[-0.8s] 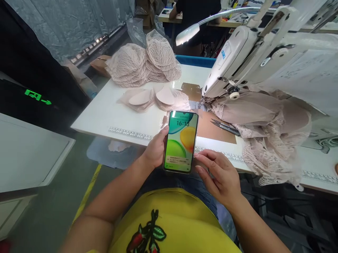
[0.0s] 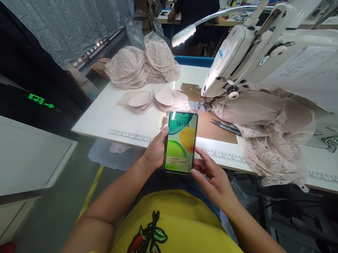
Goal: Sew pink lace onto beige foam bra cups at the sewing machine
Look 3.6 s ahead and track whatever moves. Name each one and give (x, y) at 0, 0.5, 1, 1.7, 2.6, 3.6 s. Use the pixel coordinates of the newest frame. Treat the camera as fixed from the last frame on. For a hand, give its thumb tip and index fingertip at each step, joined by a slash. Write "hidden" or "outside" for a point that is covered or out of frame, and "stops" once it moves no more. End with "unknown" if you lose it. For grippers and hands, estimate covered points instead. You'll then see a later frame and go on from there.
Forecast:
right hand: (194, 171)/(196, 148) (193, 169)/(195, 147) (194, 168)/(196, 146) (198, 166)/(196, 145) (198, 159)/(197, 140) (200, 160)/(197, 142)

